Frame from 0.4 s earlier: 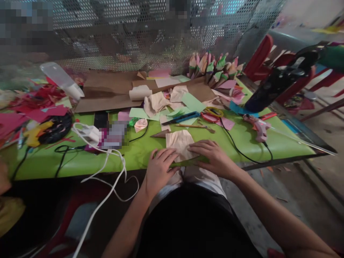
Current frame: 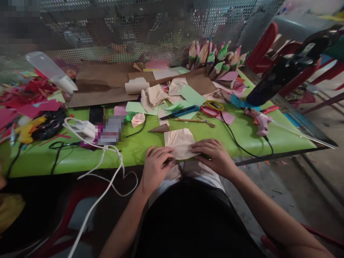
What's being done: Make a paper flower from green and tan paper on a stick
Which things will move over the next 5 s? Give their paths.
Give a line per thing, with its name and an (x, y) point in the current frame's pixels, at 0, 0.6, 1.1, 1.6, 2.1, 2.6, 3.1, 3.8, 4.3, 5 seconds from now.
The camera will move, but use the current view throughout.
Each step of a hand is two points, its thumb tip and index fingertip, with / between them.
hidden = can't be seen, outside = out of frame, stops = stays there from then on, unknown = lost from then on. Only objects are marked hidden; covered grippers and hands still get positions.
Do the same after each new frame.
tan paper sheet: (180, 143) (180, 141) (179, 140) (179, 140) (180, 142) (180, 141) (180, 142) (179, 142) (181, 143) (180, 133)
left hand: (172, 159)/(175, 160) (169, 149)/(172, 144) (173, 155)/(175, 150) (172, 149)/(175, 149) (168, 149)/(175, 147) (171, 147)/(172, 146) (170, 150)/(174, 147) (170, 144)/(170, 140) (167, 148)/(170, 147) (162, 137)/(160, 121)
right hand: (195, 155)/(191, 153) (195, 144)/(192, 144) (194, 147)/(191, 147) (192, 144)/(191, 147) (193, 144)/(189, 145) (192, 142)/(193, 145) (190, 145)/(190, 145) (188, 141)/(187, 141) (193, 143)/(188, 140) (187, 132)/(182, 133)

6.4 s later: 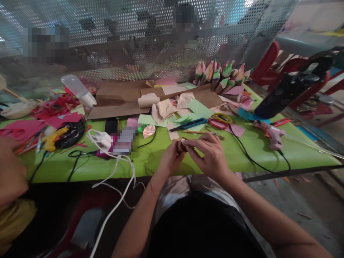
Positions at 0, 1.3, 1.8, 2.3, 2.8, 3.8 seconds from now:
tan paper sheet: (184, 143) (177, 147) (177, 147) hidden hidden hidden
right hand: (188, 147)/(182, 146) (180, 156)/(178, 151) (184, 152)/(179, 150) (184, 145)/(180, 146) (183, 148)/(181, 152) (183, 149)/(182, 158)

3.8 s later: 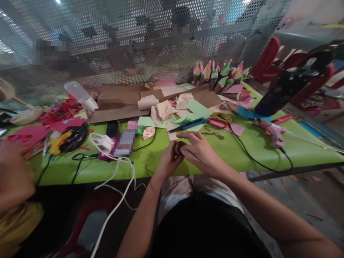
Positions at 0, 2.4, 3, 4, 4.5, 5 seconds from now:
brown paper cone: (178, 150) (175, 148) (173, 147) stops
left hand: (184, 153)/(181, 149) (178, 154)/(177, 146) (178, 154)/(177, 145) stops
right hand: (182, 150)/(181, 159) (178, 159)/(175, 153) (177, 160)/(173, 156) (178, 157)/(173, 151) (176, 157)/(171, 151) (175, 157)/(171, 153)

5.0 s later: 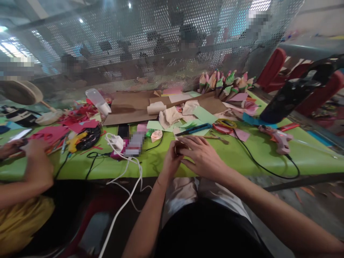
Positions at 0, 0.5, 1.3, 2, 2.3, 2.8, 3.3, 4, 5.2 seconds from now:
brown paper cone: (178, 148) (178, 150) (169, 141) (169, 140) (170, 138) (167, 138) stops
tan paper sheet: (173, 115) (173, 115) (170, 115) (174, 120) (179, 130) (194, 153) (198, 154) stops
left hand: (186, 154)/(182, 145) (184, 155)/(181, 149) (169, 144)/(166, 138) (170, 139)/(165, 127) (176, 135)/(169, 118) (191, 165)/(193, 166) (187, 161)/(188, 156) (190, 163)/(191, 161) (190, 153)/(191, 150)
right hand: (182, 158)/(178, 154) (183, 157)/(178, 154) (174, 122)/(171, 121) (178, 120)/(178, 119) (189, 130)/(188, 129) (208, 159)/(204, 160) (210, 158)/(209, 156) (212, 160)/(208, 159) (208, 152)/(208, 152)

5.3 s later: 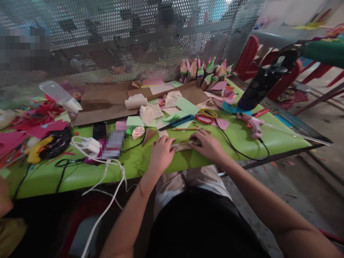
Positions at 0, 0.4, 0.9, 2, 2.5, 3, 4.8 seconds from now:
brown paper cone: (149, 135) (149, 135) (149, 135) (166, 142) (173, 143) (174, 149) (171, 146)
tan paper sheet: (183, 146) (183, 149) (181, 143) (183, 138) (179, 147) (178, 145) hidden
left hand: (175, 148)/(175, 142) (176, 149)/(175, 148) (162, 141)/(162, 137) (167, 149)/(165, 138) (170, 149)/(173, 143) (175, 155)/(176, 149) (172, 153)/(172, 146)
right hand: (191, 144)/(191, 142) (190, 145)/(192, 146) (186, 145)/(185, 145) (190, 140)/(185, 138) (178, 149)/(171, 150) (177, 145)/(176, 146) (173, 156)/(170, 153)

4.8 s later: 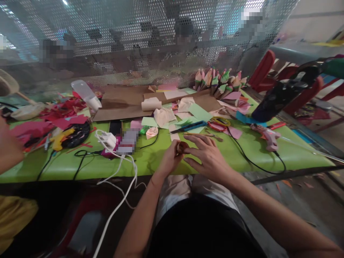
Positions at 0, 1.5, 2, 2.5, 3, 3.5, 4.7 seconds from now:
brown paper cone: (182, 148) (181, 150) (178, 146) (178, 146) (178, 148) (176, 145) (179, 149)
left hand: (182, 155)/(183, 148) (181, 156)/(182, 149) (180, 150)/(181, 144) (179, 151)/(181, 143) (183, 150)/(181, 144) (180, 146)/(178, 140) (184, 151)/(182, 146)
right hand: (185, 158)/(182, 154) (183, 154)/(179, 153) (185, 152)/(181, 147) (184, 154)/(180, 146) (179, 158)/(174, 148) (184, 152)/(180, 143) (180, 158)/(177, 150)

